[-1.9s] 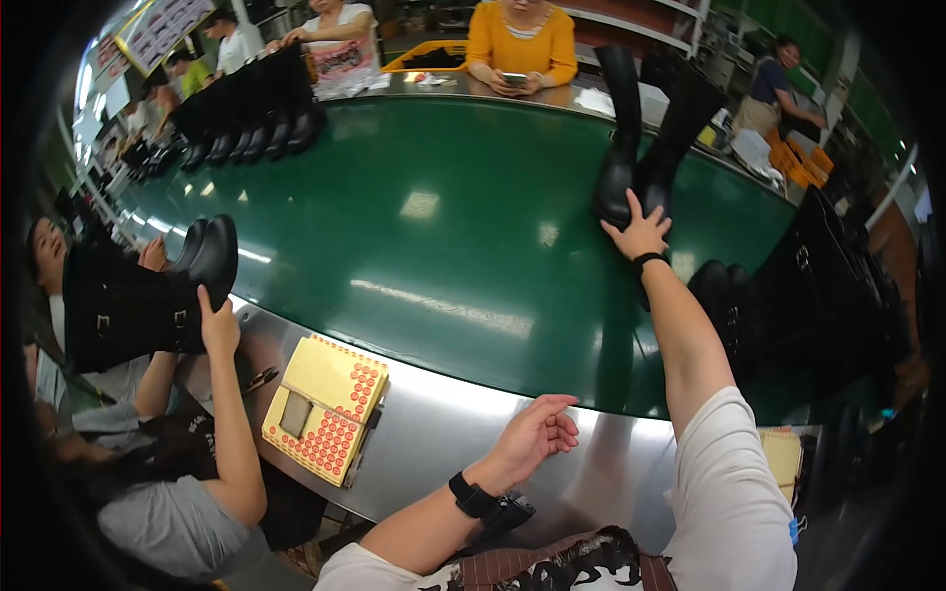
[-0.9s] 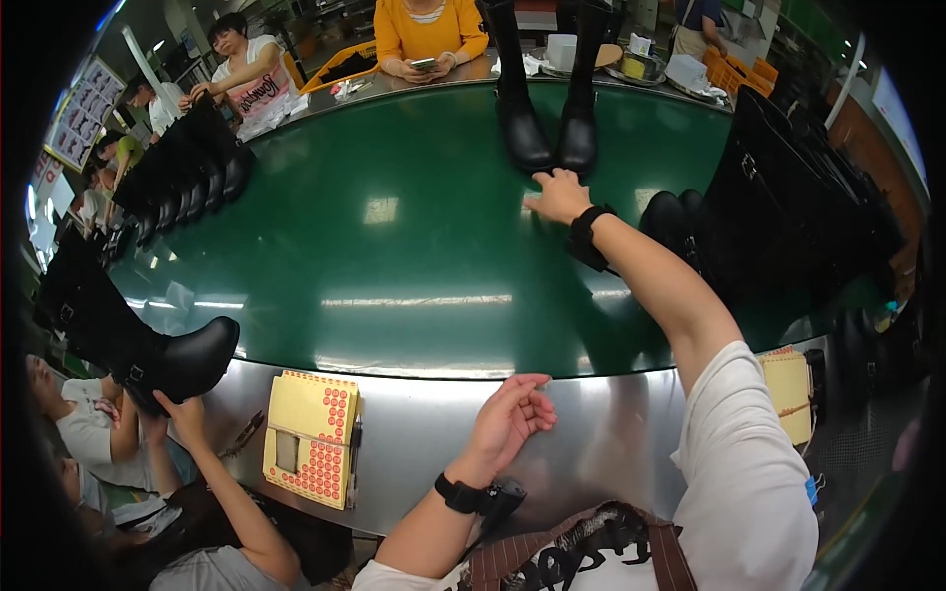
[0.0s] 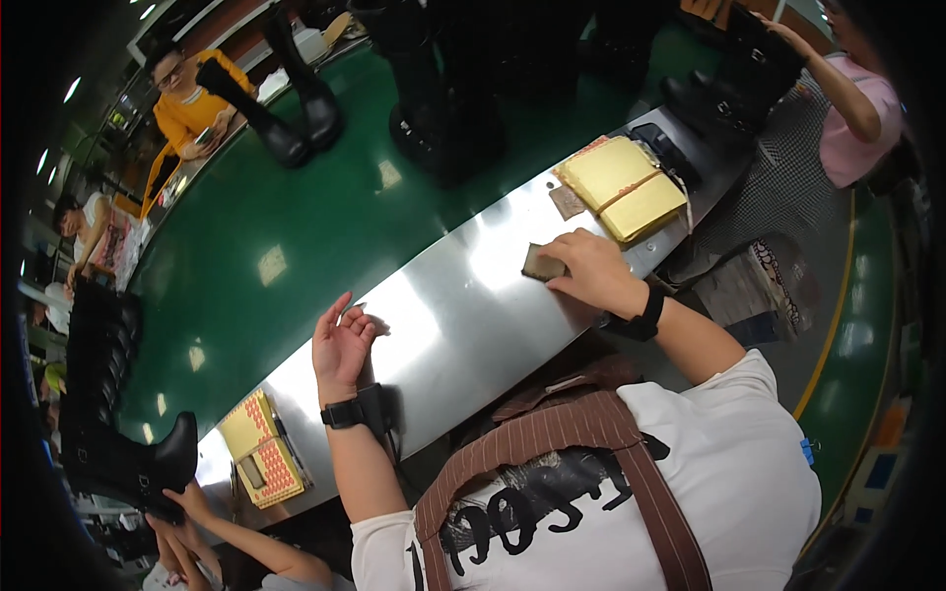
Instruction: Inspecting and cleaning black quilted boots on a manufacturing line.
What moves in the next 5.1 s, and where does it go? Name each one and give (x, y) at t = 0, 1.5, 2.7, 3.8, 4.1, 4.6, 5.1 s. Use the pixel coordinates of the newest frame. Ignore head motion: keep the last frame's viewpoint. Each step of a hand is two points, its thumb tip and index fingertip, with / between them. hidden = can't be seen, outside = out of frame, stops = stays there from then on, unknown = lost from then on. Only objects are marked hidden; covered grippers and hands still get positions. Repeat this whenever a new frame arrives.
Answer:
small brown cleaning block: (542, 264) (612, 182) (612, 182) (612, 182) (612, 182) (612, 182) hidden
black quilted boot: (417, 89) (417, 89) (417, 89) (417, 89) (388, 59) (327, 108) (309, 276)
black quilted boot: (466, 103) (466, 103) (466, 103) (466, 103) (449, 45) (391, 101) (523, 134)
right hand: (550, 283)/(547, 256) (454, 222)/(439, 232) (453, 226)/(439, 233) (442, 245)/(431, 254) (437, 252)/(437, 262) (448, 216)/(471, 152) (513, 245)/(516, 198)

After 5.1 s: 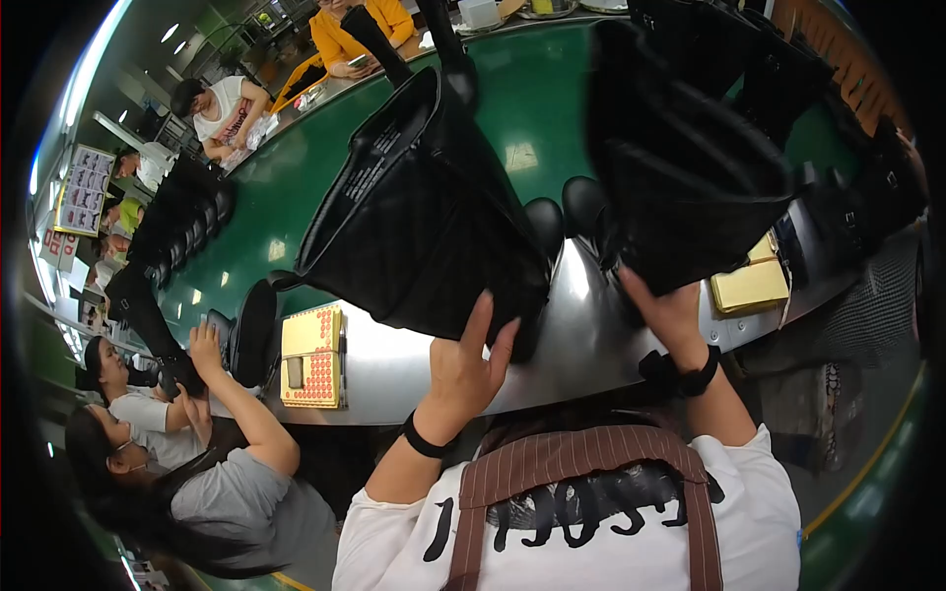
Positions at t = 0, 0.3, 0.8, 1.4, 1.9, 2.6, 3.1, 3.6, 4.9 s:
black quilted boot: (443, 229) (442, 233) (470, 225) (470, 378) (452, 385) (447, 364) (466, 358) (461, 345) (405, 268)
black quilted boot: (673, 177) (741, 178) (733, 215) stops
left hand: (520, 324)/(489, 276) (459, 358)/(255, 375) (472, 395)/(467, 293) (427, 558)/(472, 567) (435, 542)/(473, 556) (444, 543)/(454, 515) (452, 534)/(471, 492) (441, 532)/(461, 478) (317, 284)/(283, 272)
right hand: (628, 274)/(646, 233) (712, 235)/(715, 221) (705, 358)/(725, 290) (568, 256)/(562, 261) (559, 245)/(539, 241) (498, 295)/(480, 242) (501, 285)/(492, 269) (501, 279)/(497, 258) (505, 215)/(487, 203)

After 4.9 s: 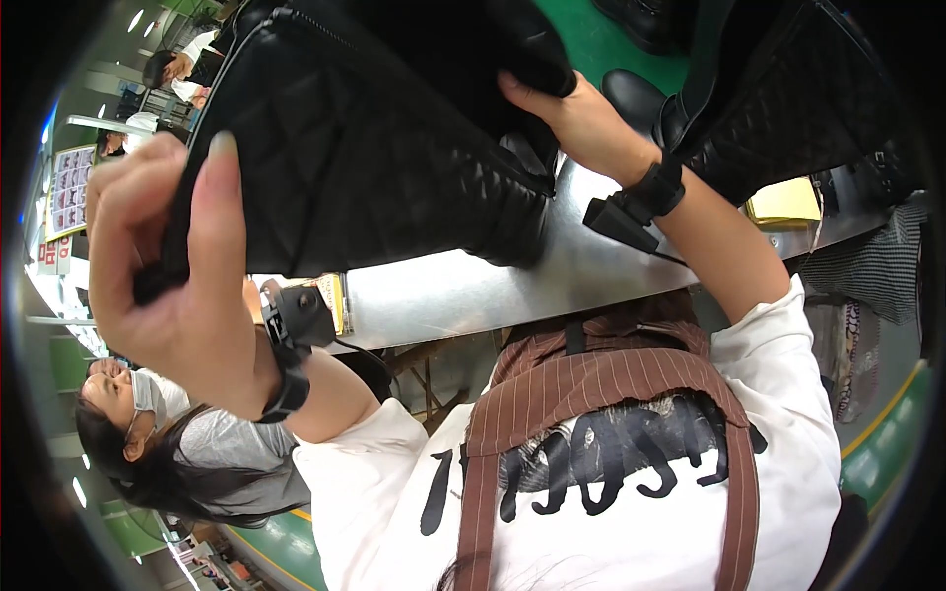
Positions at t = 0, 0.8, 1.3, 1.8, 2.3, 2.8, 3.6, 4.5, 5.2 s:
black quilted boot: (384, 155) (391, 106) (403, 122) (456, 137) (418, 114) (407, 185) (312, 171) stops
black quilted boot: (769, 111) (769, 111) (769, 111) (769, 111) (769, 111) (769, 111) (756, 96) (742, 94) (739, 69)
left hand: (244, 157)/(197, 145) (482, 216)/(446, 179) (513, 236)/(479, 210) (526, 245)/(498, 214) (522, 242)/(492, 211) (528, 262)/(516, 241) (578, 198)/(559, 158) (648, 195)/(628, 186) (703, 86)/(697, 147)
right hand: (499, 86)/(479, 80) (510, 206)/(526, 185) (531, 210)/(535, 223) (559, 135)/(565, 187) (517, 98)/(533, 173) (615, 260)/(594, 271) (864, 211)/(868, 195) (709, 189)/(725, 139) (682, 206)/(687, 175)

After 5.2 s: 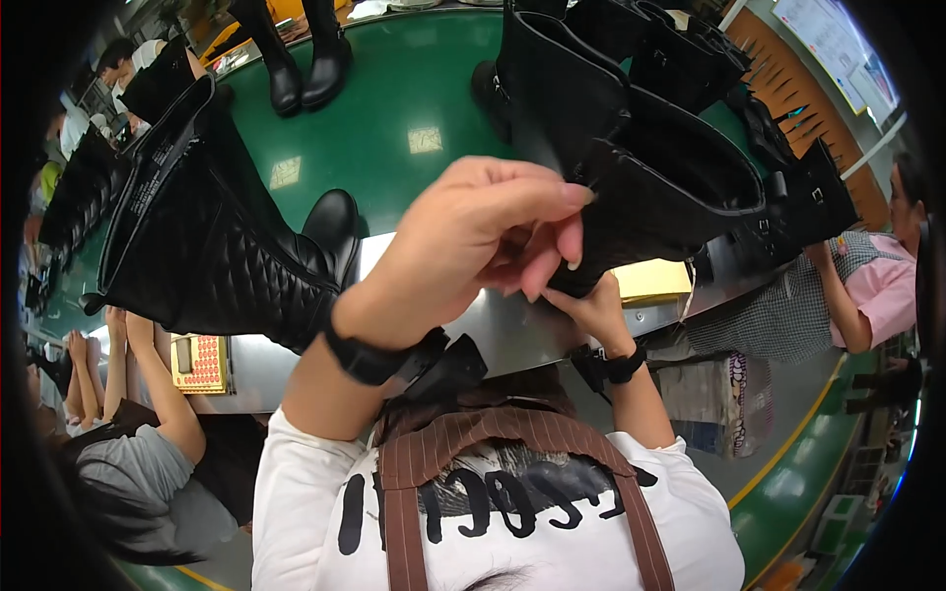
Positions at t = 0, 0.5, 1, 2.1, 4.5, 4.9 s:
black quilted boot: (214, 244) (214, 244) (214, 244) (223, 241) (494, 345) (587, 383)
black quilted boot: (621, 170) (618, 160) (623, 150) (574, 177) (597, 122) (533, 228)
left hand: (563, 208)/(548, 261) (612, 156)/(614, 216) (609, 156)/(609, 209) (343, 339)/(279, 295) (407, 314)/(370, 246) (362, 257)/(376, 227)
right hand: (549, 294)/(557, 266) (698, 192)/(743, 136) (672, 213)/(759, 124) (539, 295)/(541, 257) (487, 196)/(442, 202) (523, 226)/(473, 222)

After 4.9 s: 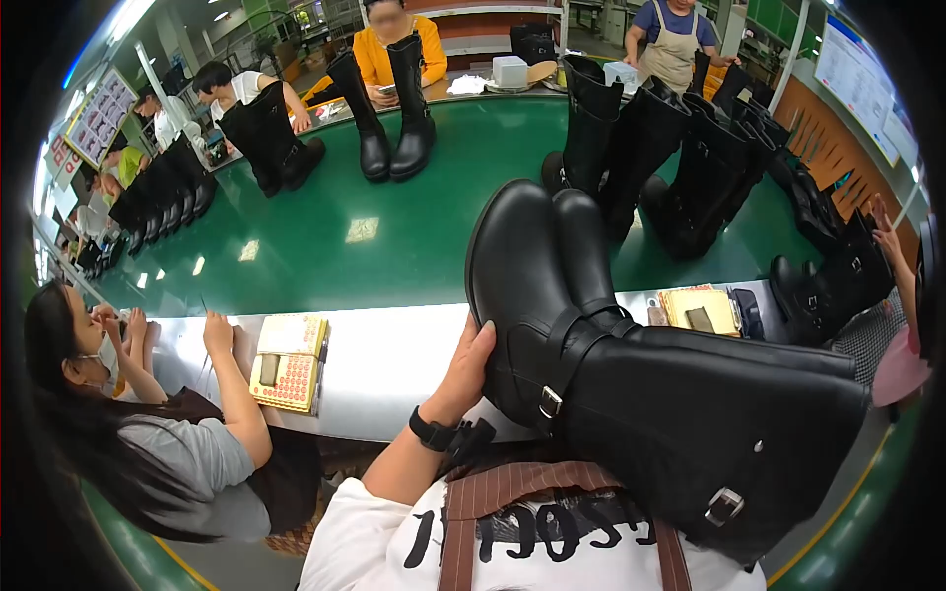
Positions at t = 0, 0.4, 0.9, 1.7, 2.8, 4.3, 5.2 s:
black quilted boot: (673, 414) (632, 224) (500, 200) (487, 212) (482, 188) (443, 209) (448, 112)
black quilted boot: (621, 307) (709, 300) (627, 198) (606, 211) (600, 191) (508, 174) (483, 110)
left hand: (486, 315)/(492, 292) (453, 314)/(491, 298) (454, 331)/(482, 309) (450, 327)/(470, 303) (449, 334)/(465, 308) (423, 299)/(449, 296) (421, 313)/(440, 312)
right hand: (615, 304)/(573, 298) (628, 308)/(587, 301) (653, 319)/(614, 303) (647, 311)/(611, 302) (637, 316)/(609, 303) (494, 264)/(491, 222) (459, 209)/(467, 182)

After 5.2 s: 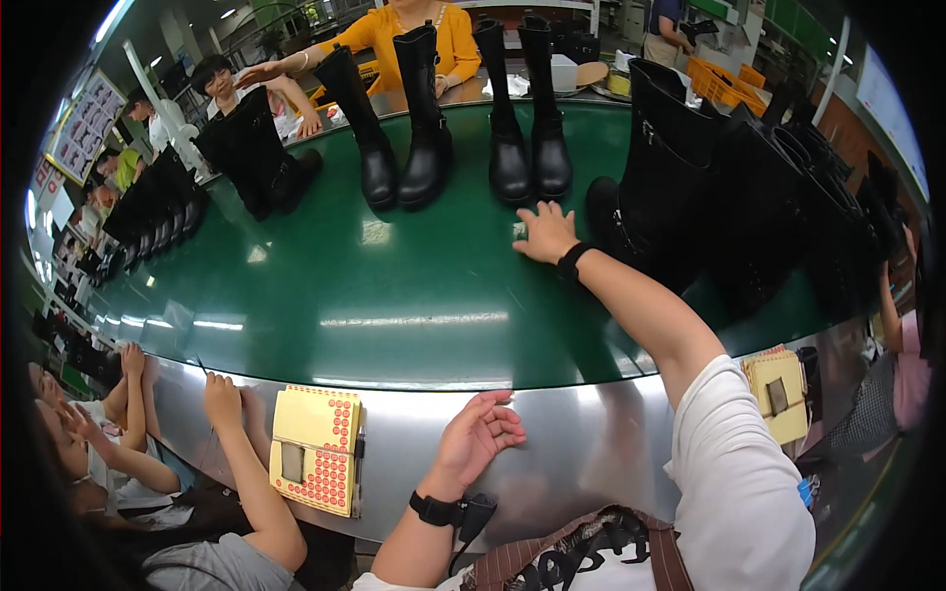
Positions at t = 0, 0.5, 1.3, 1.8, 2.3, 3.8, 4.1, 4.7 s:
pair of black quilted boots: (658, 185) (658, 185) (645, 169) (511, 170) (409, 195) (633, 471) stops
black quilted boot: (746, 214) (746, 214) (746, 214) (746, 214) (746, 214) (684, 301) (601, 333) (642, 462)
black quilted boot: (791, 229) (791, 229) (791, 229) (791, 229) (791, 229) (767, 397) (783, 383) (788, 385)
left hand: (486, 401)/(509, 396) (498, 388)/(521, 383) (682, 202)/(629, 187) (516, 146)/(485, 159) (423, 237)/(387, 238) (705, 463)/(691, 380) (626, 441)/(618, 419) (469, 369)/(550, 360)
right hand: (516, 247)/(523, 211) (668, 390)/(648, 396) (669, 352)/(660, 355) (671, 351)/(661, 354) (671, 355)/(660, 357) (813, 461)/(849, 381) (871, 361)/(895, 325) (848, 439)/(869, 423)

